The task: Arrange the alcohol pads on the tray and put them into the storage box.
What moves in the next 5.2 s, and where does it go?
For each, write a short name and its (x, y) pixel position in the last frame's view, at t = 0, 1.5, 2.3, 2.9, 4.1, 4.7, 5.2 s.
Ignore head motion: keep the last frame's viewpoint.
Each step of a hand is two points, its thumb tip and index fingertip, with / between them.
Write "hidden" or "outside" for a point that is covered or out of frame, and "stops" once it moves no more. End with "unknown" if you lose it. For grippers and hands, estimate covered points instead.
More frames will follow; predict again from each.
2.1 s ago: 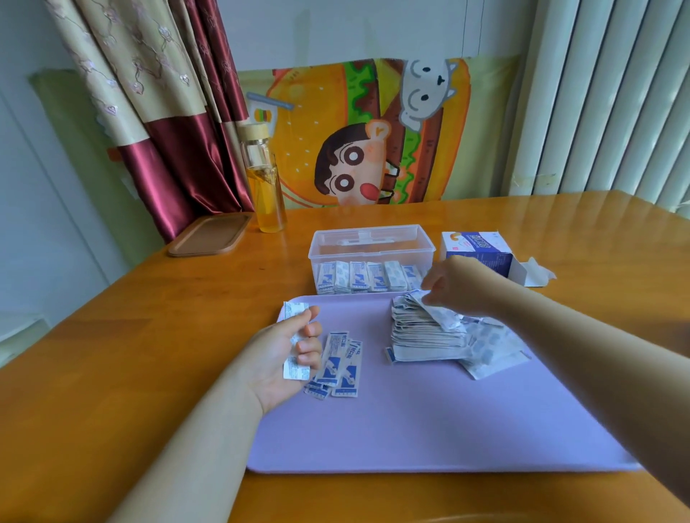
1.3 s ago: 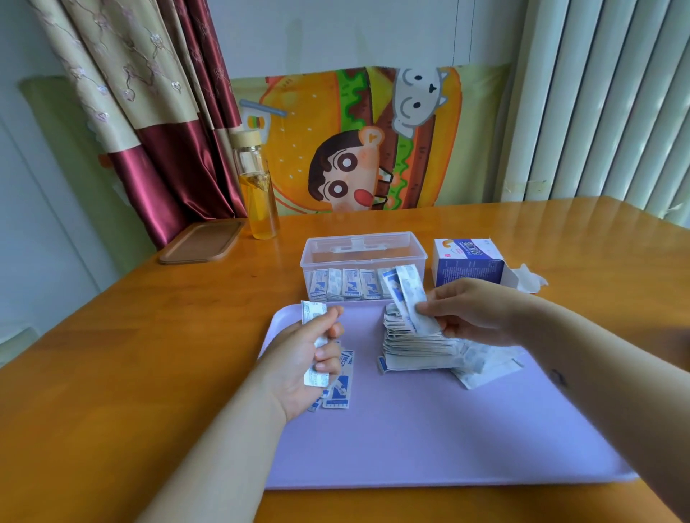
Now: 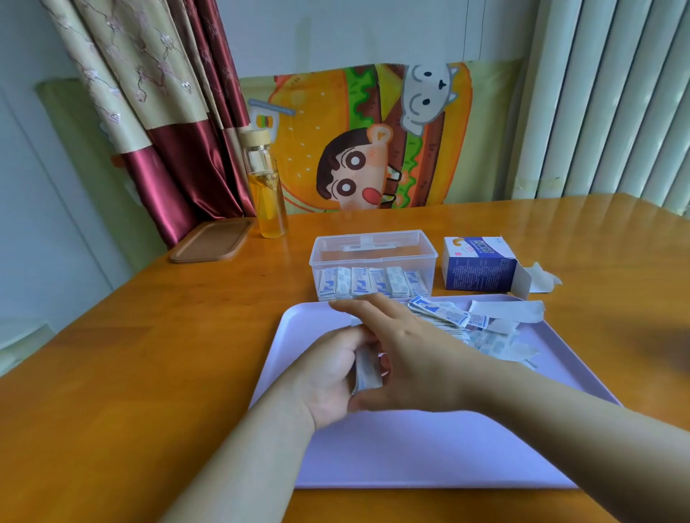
small stack of white alcohol pads: (367, 369) (348, 251) (349, 267) (352, 268) (345, 280) stops
bundle of blue-and-white alcohol pads: (439, 313) (439, 313) (439, 313) (439, 313) (436, 304) (373, 308) (331, 321)
left hand: (388, 329)/(410, 330) (319, 238)/(335, 244) (333, 265)/(347, 277) (334, 260)/(351, 278) (353, 325)/(363, 303) (389, 290)/(393, 302) (347, 304)/(351, 297)
right hand: (347, 401)/(326, 296) (359, 246)/(352, 243) (354, 272)/(357, 267) (350, 283)/(348, 266) (431, 319)/(441, 314) (367, 318)/(369, 327) (439, 315)/(443, 313)

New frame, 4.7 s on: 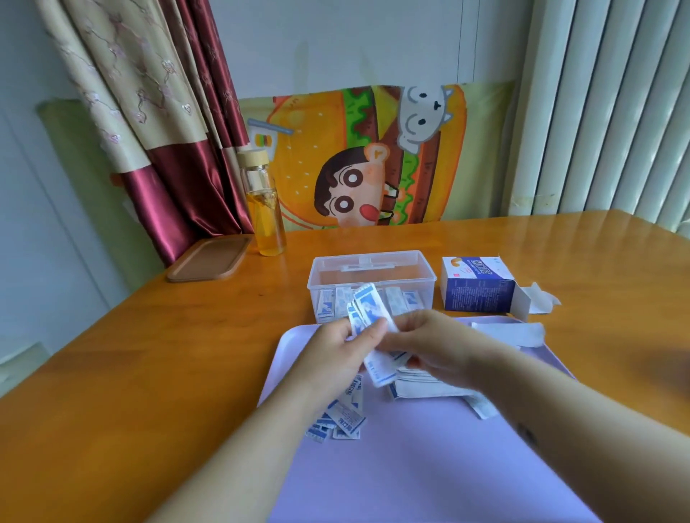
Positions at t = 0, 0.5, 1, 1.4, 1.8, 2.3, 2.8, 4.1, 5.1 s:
bundle of blue-and-white alcohol pads: (372, 334) (329, 346) (305, 362) (278, 361) (271, 355) (276, 361) (314, 381) (347, 374) (339, 337)
loose blue-and-white alcohol pads: (342, 413) (342, 413) (342, 413) (336, 413) (348, 416) (357, 415) (328, 384) hidden hidden
left hand: (388, 317)/(392, 328) (346, 330)/(350, 323) (322, 346)/(332, 343) (291, 337)/(304, 336) (284, 332)/(291, 327) (291, 343)/(299, 342) (332, 324)/(325, 349) (323, 373)/(335, 335) (350, 341)/(358, 351)
right hand: (366, 345)/(368, 354) (439, 338)/(442, 336) (437, 320)/(438, 322) (341, 390)/(308, 384) (362, 405)/(308, 385) (364, 416)/(337, 384) (332, 379)/(326, 365) (376, 359)/(356, 322) (346, 318)/(330, 302)

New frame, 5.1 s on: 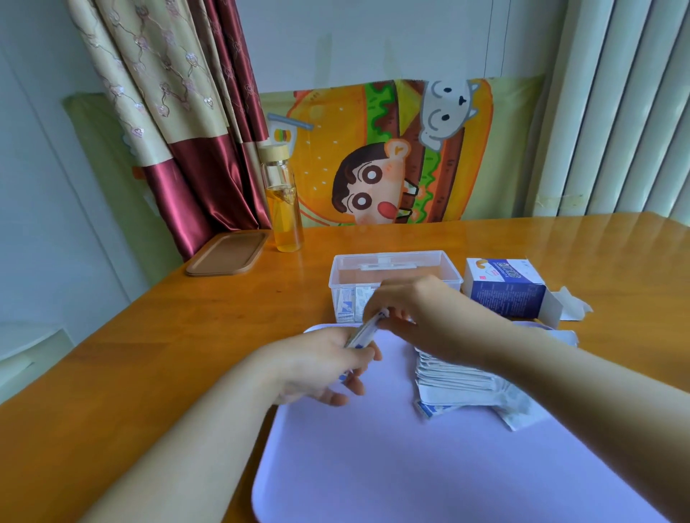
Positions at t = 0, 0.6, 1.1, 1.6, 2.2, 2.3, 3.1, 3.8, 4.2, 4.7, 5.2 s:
bundle of blue-and-white alcohol pads: (363, 340) (393, 333) (402, 306) (424, 238) (439, 286) (437, 288) hidden hidden hidden hidden hidden
stack of white alcohol pad packets: hidden hidden (451, 334) (451, 334) (451, 334) (451, 334) (451, 334) (443, 349) (408, 297) (413, 339) (412, 332)
left hand: (376, 344)/(384, 355) (417, 334)/(432, 337) (421, 320)/(413, 331) (416, 244)/(414, 255) (437, 284)/(433, 288) (436, 291)/(433, 296) (417, 282)/(442, 289) (427, 351)/(438, 348) (420, 308)/(431, 315) (425, 335)/(436, 334) (399, 321)/(416, 330)
right hand: (373, 320)/(356, 304) (377, 394)/(364, 301) (410, 312)/(390, 280) (429, 229)/(433, 229) (431, 271)/(427, 268) (429, 275)/(426, 267) (457, 299)/(455, 305) (467, 335)/(463, 347) (422, 304)/(423, 312) (406, 317)/(425, 330) (421, 312)/(418, 314)

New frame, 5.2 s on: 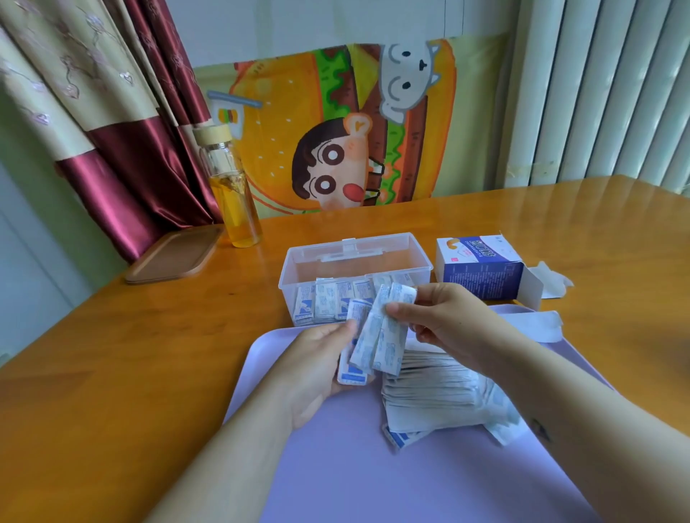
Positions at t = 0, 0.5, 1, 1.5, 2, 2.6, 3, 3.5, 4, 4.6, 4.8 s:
stack of white alcohol pad packets: (376, 332) (367, 332) (350, 315) (352, 314) (355, 313) (343, 316) (368, 334) (314, 323) (315, 324) (322, 329) (325, 326)
white alcohol pad packet: hidden hidden (499, 411) (499, 411) (480, 387) (430, 379) (348, 355) hidden hidden hidden hidden
left hand: (359, 322)/(381, 330) (381, 323)/(397, 330) (354, 315)/(371, 333) (355, 318)/(371, 332) (361, 319)/(377, 331) (357, 308)/(378, 300) (373, 310)/(409, 320) (319, 297)/(340, 290) (321, 300)/(339, 290) (330, 327)/(338, 298) (337, 321)/(344, 294)
right hand: (385, 308)/(382, 311) (377, 310)/(375, 309) (491, 394)/(496, 339) (478, 366)/(462, 324) (479, 347)/(469, 331) (449, 323)/(437, 316) (377, 303)/(372, 289) (406, 360)/(404, 329) (422, 328)/(415, 307) (403, 353)/(411, 337) (406, 345)/(415, 343)

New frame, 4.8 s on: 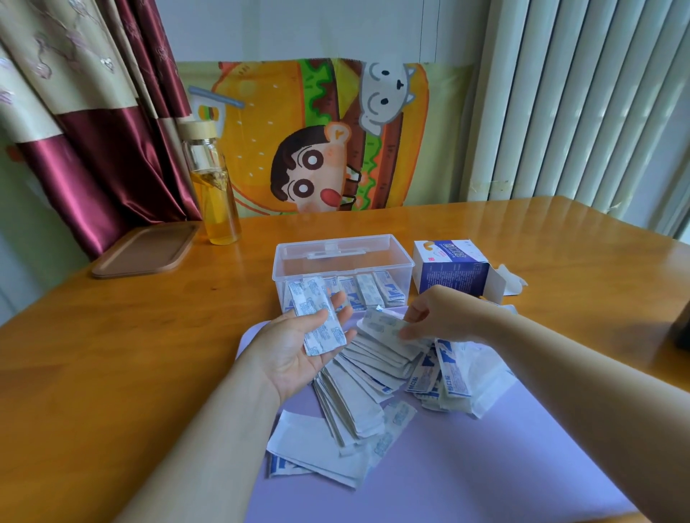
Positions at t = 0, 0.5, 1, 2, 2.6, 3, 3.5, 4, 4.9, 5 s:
stack of white alcohol pad packets: (317, 316) (326, 315) (289, 317) (288, 316) (276, 309) (288, 315) (249, 311) (303, 323) (284, 304) (283, 303)
blue-and-white alcohol pad packet: hidden hidden hidden hidden hidden (395, 318) (355, 315) hidden hidden hidden
few blue-printed alcohol pads: hidden hidden hidden hidden hidden hidden (374, 347) (364, 345) (390, 332) (391, 331)
left hand: (332, 309)/(337, 285) (330, 295)/(352, 289) (303, 287)/(307, 276) (324, 309)/(322, 308) (308, 281)/(311, 302) (307, 284)/(325, 293) (255, 277)/(277, 276) (315, 340)/(315, 345) (287, 312)/(301, 307) (287, 310)/(300, 306)
right hand: (392, 333)/(400, 331) (334, 313)/(346, 311) (381, 346)/(390, 336) (337, 323)/(342, 330) (338, 316)/(334, 301) (403, 322)/(409, 319) (370, 292)/(353, 300) (357, 357)/(362, 335) (382, 327)/(387, 324) (384, 323)/(386, 322)

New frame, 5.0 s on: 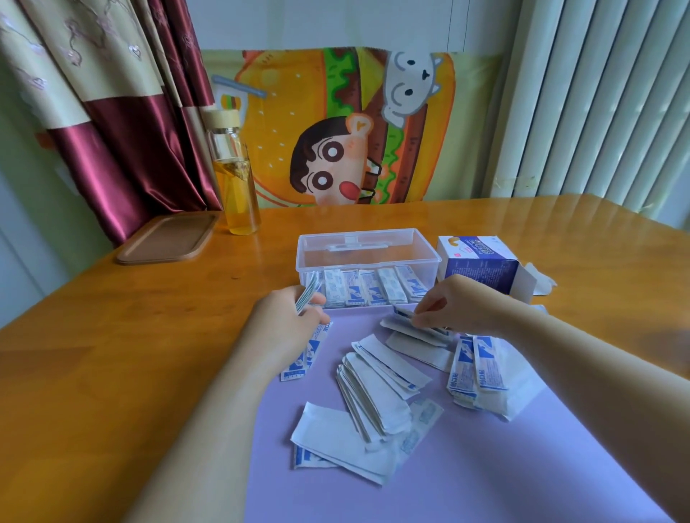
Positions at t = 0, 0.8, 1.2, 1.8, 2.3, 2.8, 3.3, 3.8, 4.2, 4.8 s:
stack of white alcohol pad packets: (307, 294) (312, 298) (309, 294) (281, 307) (311, 288) (286, 303) (345, 342) (354, 317) (353, 263) (388, 250)
few blue-printed alcohol pads: (417, 327) (407, 333) (416, 311) (322, 340) stops
white alcohol pad packet: (419, 352) (419, 352) (419, 352) (418, 345) (372, 312) (307, 334) stops
left hand: (311, 302)/(324, 298) (317, 306)/(327, 300) (320, 301)/(328, 295) (290, 329)/(273, 324) (341, 288)/(342, 307) (300, 313)/(291, 323) (371, 323)/(389, 329) (381, 321)/(388, 330) (363, 259)/(374, 262) (381, 246)/(387, 240)
right hand: (409, 319)/(410, 318) (404, 351)/(401, 326) (416, 316)/(409, 305) (420, 365)/(429, 338) (381, 296)/(370, 296) (382, 293)/(368, 280) (315, 388)/(319, 249) (368, 296)/(351, 275) (363, 245)/(362, 237) (387, 234)/(383, 231)

